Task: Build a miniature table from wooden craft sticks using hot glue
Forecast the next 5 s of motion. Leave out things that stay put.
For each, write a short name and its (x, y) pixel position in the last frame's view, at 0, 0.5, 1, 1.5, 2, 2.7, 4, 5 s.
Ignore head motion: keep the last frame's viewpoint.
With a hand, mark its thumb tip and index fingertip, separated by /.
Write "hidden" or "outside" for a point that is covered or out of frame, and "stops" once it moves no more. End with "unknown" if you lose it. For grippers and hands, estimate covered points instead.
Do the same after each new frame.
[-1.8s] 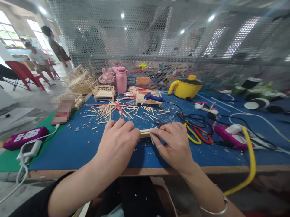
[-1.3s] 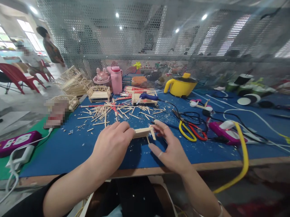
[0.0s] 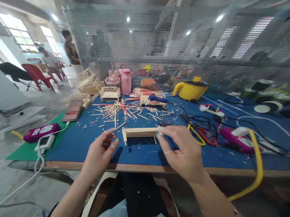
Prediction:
left hand: (118, 139)/(115, 129) (145, 151)/(137, 137) (149, 144)/(141, 133) (151, 141)/(140, 135) (150, 140)/(139, 136) (140, 136)/(138, 134) (118, 128)/(119, 123) (128, 143)/(125, 129)
right hand: (162, 136)/(157, 129) (159, 139)/(157, 123) (156, 138)/(149, 131) (155, 137)/(147, 131) (154, 138)/(146, 133) (155, 137)/(147, 131) (154, 130)/(148, 126) (154, 142)/(154, 129)

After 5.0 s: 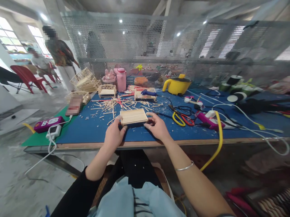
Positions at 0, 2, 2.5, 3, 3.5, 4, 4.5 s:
right hand: (146, 124)/(145, 115) (132, 116)/(136, 120) (135, 117)/(136, 120) (134, 125)/(135, 121) (151, 124)/(153, 118) (144, 123)/(142, 116) (142, 123)/(145, 110)

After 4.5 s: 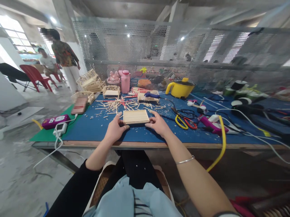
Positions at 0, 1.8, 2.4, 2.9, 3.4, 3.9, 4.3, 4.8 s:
miniature wooden stick table: (136, 117) (136, 118) (136, 118) (135, 114) (133, 114) (134, 112) stops
left hand: (128, 126)/(123, 112) (107, 119)/(110, 122) (140, 111)/(138, 113) (140, 102)/(139, 107) (134, 99)/(136, 105) (133, 99)/(135, 104) (131, 98)/(133, 105) (131, 99)/(132, 108)
right hand: (145, 125)/(148, 112) (156, 121)/(155, 111) (156, 122)/(159, 116) unknown

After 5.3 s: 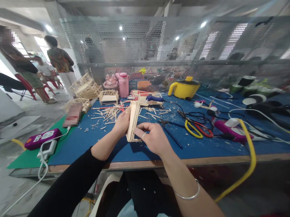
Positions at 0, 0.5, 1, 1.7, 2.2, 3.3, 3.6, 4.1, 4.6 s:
miniature wooden stick table: (133, 121) (133, 121) (136, 118) (135, 119) (134, 120) (132, 120) (131, 118) (130, 119) (137, 129)
left hand: (131, 106)/(134, 115) (131, 106)/(133, 116) (131, 105)/(135, 108) (135, 109)/(135, 108) (134, 109)/(132, 109) (132, 107)/(134, 114) (131, 107)/(134, 114) (131, 109)/(134, 116) (144, 126)/(143, 125)
right hand: (134, 129)/(132, 133) (134, 128)/(131, 128) (139, 122)/(136, 118) (145, 117)/(140, 111) (154, 115)/(154, 107) (144, 119)/(141, 123) (133, 130)/(132, 131) (145, 121)/(142, 125) (166, 142)/(163, 121)

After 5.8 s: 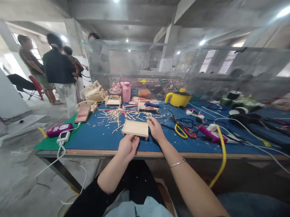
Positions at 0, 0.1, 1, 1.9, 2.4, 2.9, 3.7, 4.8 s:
left hand: (134, 133)/(133, 130) (132, 129)/(132, 125) (129, 125)/(129, 122) (137, 129)/(138, 126) (141, 130)/(136, 127) (140, 131)/(136, 127) (125, 136)/(121, 123) (127, 132)/(125, 123)
right hand: (147, 120)/(145, 117) (147, 122)/(145, 118) (146, 123)/(145, 121) (147, 120)/(146, 120) (145, 121)/(143, 124) (145, 121)/(142, 123) (148, 138)/(150, 128) (148, 129)/(147, 124)

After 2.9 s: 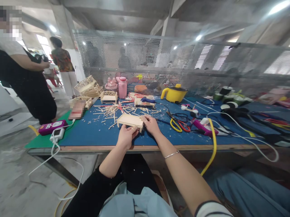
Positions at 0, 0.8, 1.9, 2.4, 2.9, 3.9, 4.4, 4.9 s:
left hand: (137, 126)/(133, 123) (121, 132)/(117, 119) (123, 127)/(122, 119) (119, 123)/(122, 121) (125, 132)/(120, 118) (139, 131)/(133, 123) (108, 125)/(109, 130) (121, 130)/(122, 129)
right hand: (141, 117)/(139, 119) (144, 133)/(146, 123) (144, 124)/(144, 119) (144, 125)/(144, 120) (143, 129)/(142, 123) (149, 132)/(145, 119) (158, 121)/(156, 132) (154, 124)/(157, 118)

